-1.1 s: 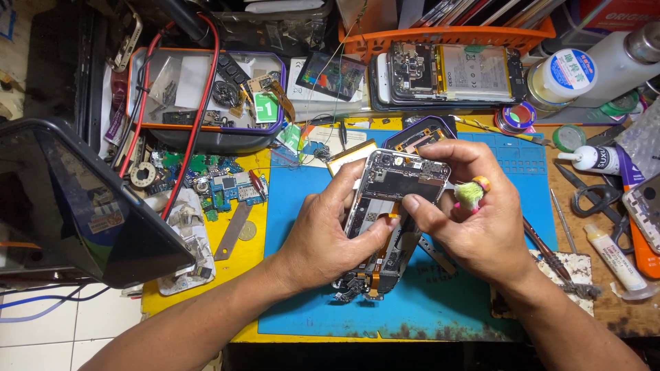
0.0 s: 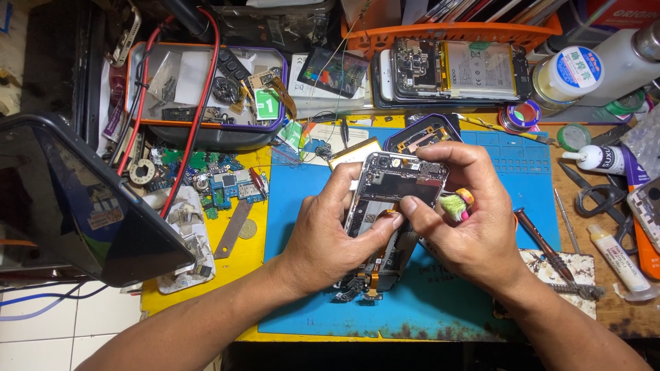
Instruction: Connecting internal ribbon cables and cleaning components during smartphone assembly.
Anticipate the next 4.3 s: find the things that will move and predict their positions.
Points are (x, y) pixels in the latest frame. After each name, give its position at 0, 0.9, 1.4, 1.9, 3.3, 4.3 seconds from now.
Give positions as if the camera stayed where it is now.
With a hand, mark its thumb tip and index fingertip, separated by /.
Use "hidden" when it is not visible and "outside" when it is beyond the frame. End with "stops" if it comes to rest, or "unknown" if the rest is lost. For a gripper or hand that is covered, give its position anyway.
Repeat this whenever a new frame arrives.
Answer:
opened white smartphone chassis: (390, 216) (393, 219) (367, 185) (374, 180) (374, 187) (379, 194)
pink toothbrush with green bristles: (456, 207) (462, 188) (445, 222) (424, 218) (440, 233) (472, 208)
orange ribbon cable: (382, 255) (384, 255) (378, 216) (385, 197) (382, 204) (427, 241)
left hand: (397, 220)/(374, 183) (397, 222)/(379, 186) (370, 180)/(362, 158) (375, 181)/(368, 188) (361, 165)/(359, 174) (369, 193)/(369, 170)
right hand: (408, 202)/(425, 156) (406, 202)/(421, 155) (389, 207)/(408, 190) (386, 207)/(392, 191) (394, 208)/(402, 198) (404, 214)/(397, 198)

